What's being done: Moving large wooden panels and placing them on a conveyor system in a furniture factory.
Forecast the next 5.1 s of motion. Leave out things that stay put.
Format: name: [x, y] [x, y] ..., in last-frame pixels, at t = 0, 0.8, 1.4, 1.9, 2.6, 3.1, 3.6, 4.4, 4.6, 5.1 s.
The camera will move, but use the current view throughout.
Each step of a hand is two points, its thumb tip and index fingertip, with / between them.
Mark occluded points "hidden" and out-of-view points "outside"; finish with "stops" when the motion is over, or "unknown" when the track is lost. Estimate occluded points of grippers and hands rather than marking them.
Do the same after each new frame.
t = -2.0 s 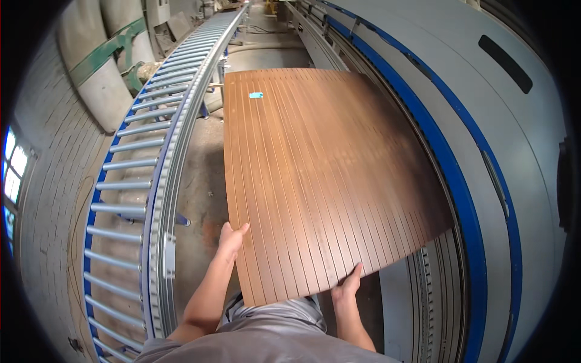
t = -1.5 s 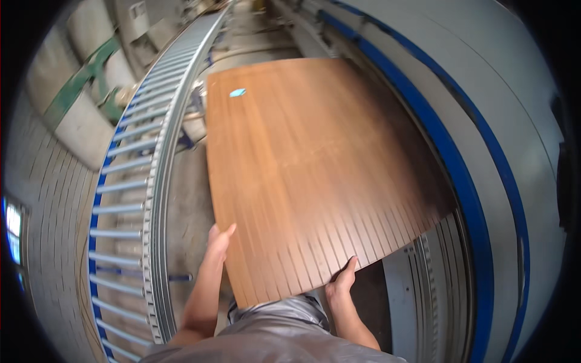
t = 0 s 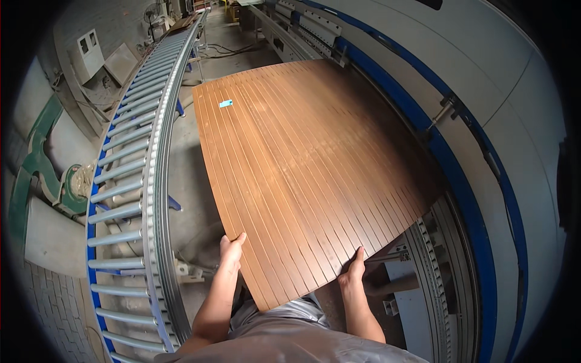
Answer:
large grooved brown wooden panel with blue sticker: [309, 161] [283, 91] [258, 59] [258, 48] [243, 31] [235, 25] [231, 20] [236, 18] stops
left hand: [244, 233]/[240, 231] [218, 137]/[215, 140] [215, 92]/[213, 95] [205, 71]/[204, 74] [210, 46]/[209, 48] [214, 38]/[213, 40] [219, 30]/[216, 34] [213, 28]/[212, 29] stops
right hand: [362, 247]/[349, 244] [313, 149]/[305, 154] [285, 96]/[280, 100] [260, 71]/[258, 79] [252, 48]/[250, 55] [250, 36]/[248, 38] [251, 29]/[247, 29] [240, 26]/[240, 31] [241, 25]/[240, 29] [240, 21]/[240, 24]

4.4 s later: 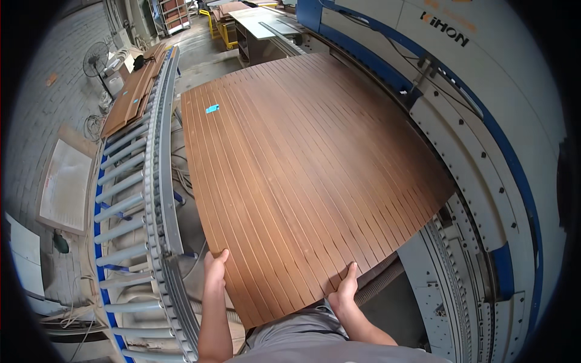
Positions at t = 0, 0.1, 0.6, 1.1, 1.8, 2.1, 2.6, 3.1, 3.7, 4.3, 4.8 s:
large grooved brown wooden panel with blue sticker: [304, 163] [299, 145] [277, 100] [260, 74] [245, 55] [234, 49] [230, 36] [231, 33] [223, 27] [230, 23] [234, 26]
left hand: [227, 252]/[223, 245] [223, 228]/[220, 223] [213, 169]/[211, 168] [204, 123]/[204, 124] [205, 91]/[205, 94] [204, 79]/[202, 82] [202, 60]/[202, 62] [193, 52]/[193, 54] [198, 45]/[198, 47] [203, 39]/[204, 41] [206, 39]/[207, 42]
right hand: [355, 265]/[345, 265] [347, 239]/[339, 242] [319, 172]/[313, 180] [294, 122]/[290, 132] [276, 84]/[273, 91] [263, 69]/[262, 76] [240, 55]/[240, 60] [224, 51]/[226, 56] [222, 42]/[222, 46] [228, 36]/[228, 40] [221, 40]/[221, 43]

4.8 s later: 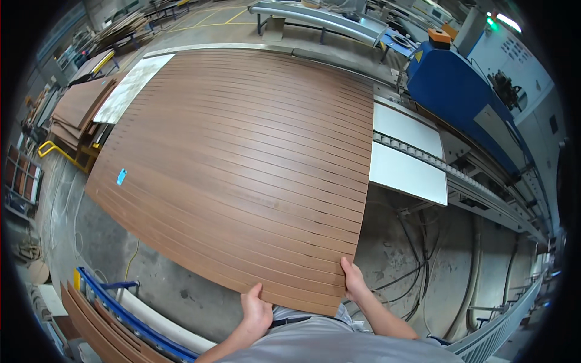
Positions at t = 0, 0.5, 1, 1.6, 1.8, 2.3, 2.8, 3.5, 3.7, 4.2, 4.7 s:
large grooved brown wooden panel with blue sticker: [245, 159] [239, 149] [236, 138] [213, 152] [206, 148] [205, 136] [192, 134] [238, 149] [224, 141] [234, 142] [246, 145]
left hand: [259, 283]/[257, 276] [145, 228]/[157, 220] [156, 228]/[169, 221] [156, 234]/[167, 232] [162, 241]/[180, 242] [98, 145]/[102, 144] [118, 144]/[122, 133] unknown
right hand: [344, 255]/[334, 255] [350, 253]/[342, 252] [363, 241]/[357, 240] [367, 290]/[356, 279] [254, 277]/[247, 261] [212, 261]/[225, 258] [195, 249]/[215, 267] [234, 267]/[255, 282] [243, 269]/[264, 285] [255, 276]/[278, 287] [228, 263]/[251, 281]

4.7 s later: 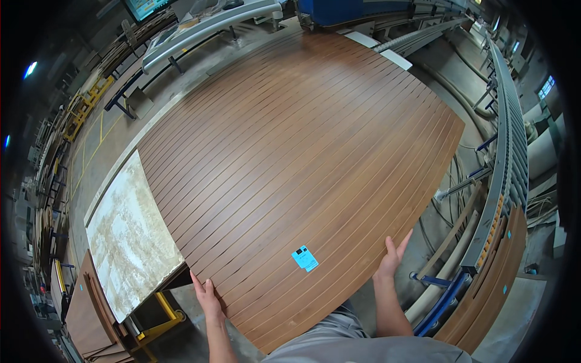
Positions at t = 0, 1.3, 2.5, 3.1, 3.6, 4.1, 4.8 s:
large grooved brown wooden panel with blue sticker: [295, 161] [339, 129] [369, 90] [387, 83] [394, 74] [394, 60] [405, 52]
left hand: [209, 281]/[193, 269] [272, 226]/[249, 217] [312, 121]/[288, 110] [336, 102]/[313, 91] [357, 90]/[335, 80] [375, 78]/[354, 70] [390, 69]/[372, 60]
right hand: [390, 239]/[409, 228] [432, 178]/[442, 173] [441, 161]/[451, 156] [449, 140]/[458, 137] [457, 132]/[461, 126] [456, 143]/[460, 139] [461, 126]/[466, 124]

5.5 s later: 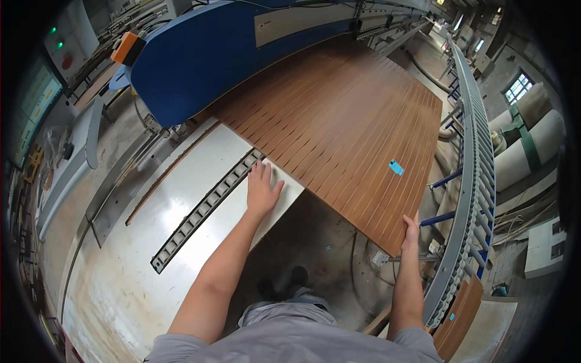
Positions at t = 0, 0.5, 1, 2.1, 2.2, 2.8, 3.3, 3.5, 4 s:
large grooved brown wooden panel with blue sticker: [350, 125] [361, 113] [361, 80] stops
left hand: [281, 182]/[266, 163] [269, 221]/[262, 204] [265, 220]/[261, 202] [351, 235]/[345, 232] [360, 232]/[353, 229] [397, 188]/[390, 186] [401, 174]/[396, 174] [406, 170]/[399, 171] [398, 159]/[390, 160]
right hand: [405, 217]/[413, 204] [418, 217]/[409, 214] [331, 336]/[328, 337] [464, 253]/[470, 249] [463, 248]/[471, 243] [464, 204]/[475, 198] [468, 161]/[474, 153] [469, 153]/[475, 146] [469, 146]/[474, 141]

